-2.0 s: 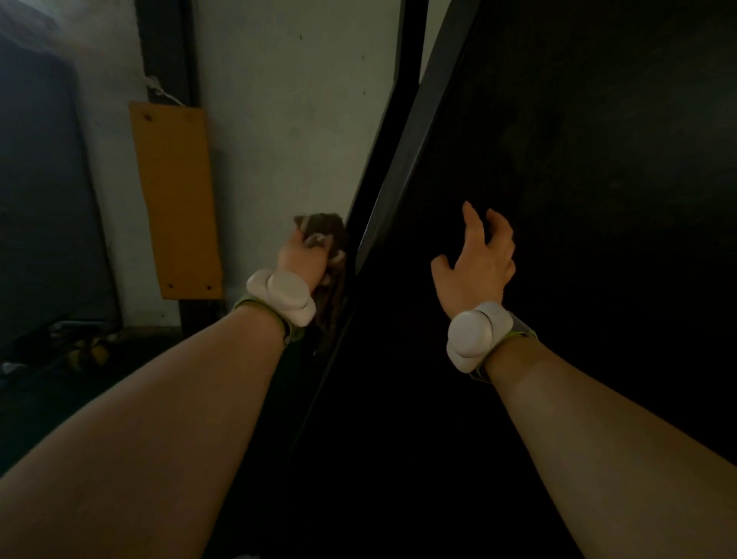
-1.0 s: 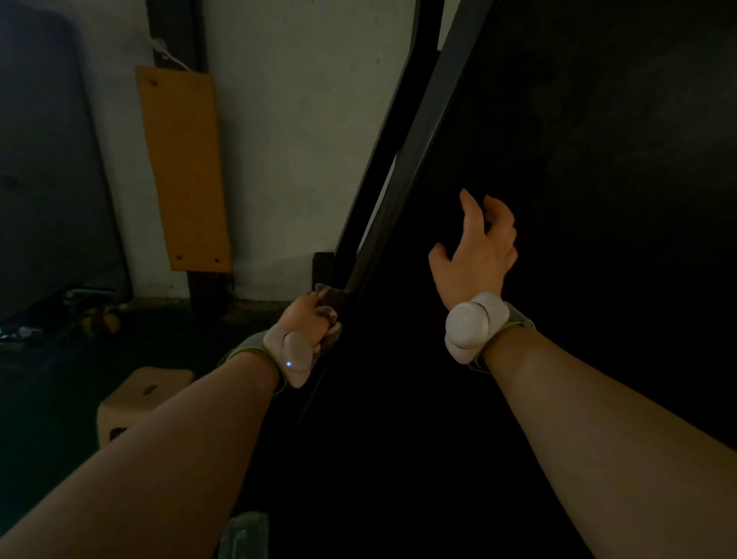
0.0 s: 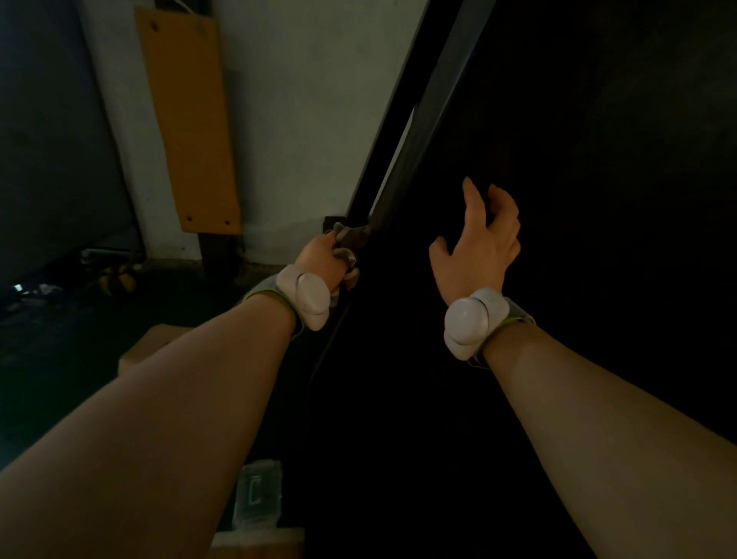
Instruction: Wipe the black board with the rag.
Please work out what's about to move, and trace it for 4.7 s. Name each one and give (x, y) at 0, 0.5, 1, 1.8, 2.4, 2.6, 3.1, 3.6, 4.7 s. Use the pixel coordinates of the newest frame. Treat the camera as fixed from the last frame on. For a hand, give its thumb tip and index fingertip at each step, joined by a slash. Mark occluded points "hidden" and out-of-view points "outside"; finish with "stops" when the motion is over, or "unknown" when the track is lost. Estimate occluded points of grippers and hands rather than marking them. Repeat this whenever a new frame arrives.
brown rag: (349, 254) (334, 289) (310, 325) (329, 301) (297, 368) (303, 300) (318, 323) (309, 292) (324, 284)
left hand: (344, 256)/(345, 255) (326, 293)/(327, 285) (312, 305)/(312, 296) (324, 307)/(330, 303) (298, 328)/(300, 325) (290, 285)/(300, 284) (312, 324)/(312, 314) (300, 270)/(295, 257) (328, 256)/(337, 258)
right hand: (438, 238)/(469, 178) (433, 265)/(461, 210) (425, 273)/(452, 218) (417, 293)/(445, 236) (409, 310)/(431, 254) (408, 302)/(432, 247) (397, 314)/(421, 261) (413, 288)/(438, 230) (438, 249)/(459, 187)

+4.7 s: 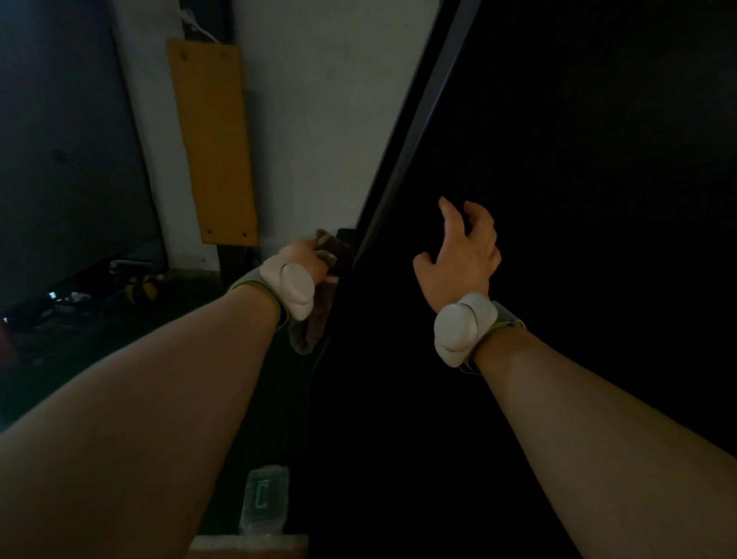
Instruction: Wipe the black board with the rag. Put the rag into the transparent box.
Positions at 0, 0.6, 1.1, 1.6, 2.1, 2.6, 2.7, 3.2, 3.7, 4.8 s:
brown rag: (322, 286) (343, 234) (365, 239) (349, 255) (253, 246) (222, 237) (231, 233) (244, 242) (253, 280) (255, 430)
left hand: (327, 260)/(334, 262) (347, 187)/(329, 203) (361, 210)/(342, 177) (318, 243)/(312, 236) (223, 203)/(227, 217) (210, 195)/(218, 209) (211, 196)/(221, 208) (227, 214)/(225, 219) (239, 276)/(235, 269) (244, 431)/(242, 428)
right hand: (424, 253)/(443, 196) (421, 205)/(421, 177) (395, 211)/(401, 215) (378, 188)/(383, 191) (284, 187)/(302, 218) (216, 230)/(263, 223) (228, 204)/(277, 236) (249, 227)/(276, 201) (266, 277)/(276, 266) (264, 420)/(280, 421)

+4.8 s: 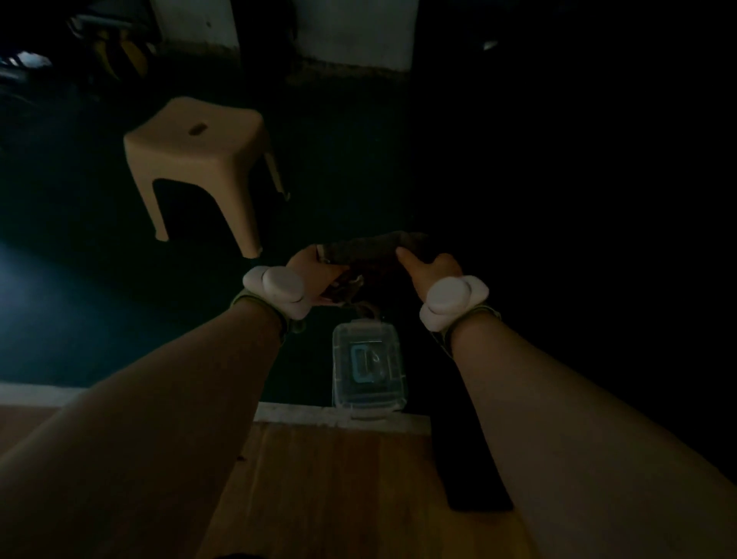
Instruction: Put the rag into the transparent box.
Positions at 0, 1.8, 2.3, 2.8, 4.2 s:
brown rag: (368, 267) (383, 365) (380, 349) (361, 372) (368, 370)
transparent lid with blue handle: (367, 363) hidden (296, 296) (312, 315) (365, 364)
right hand: (394, 248)/(416, 254) (405, 330)/(404, 341) (393, 321)/(397, 318) (373, 345)/(375, 338) (400, 358)/(405, 351)

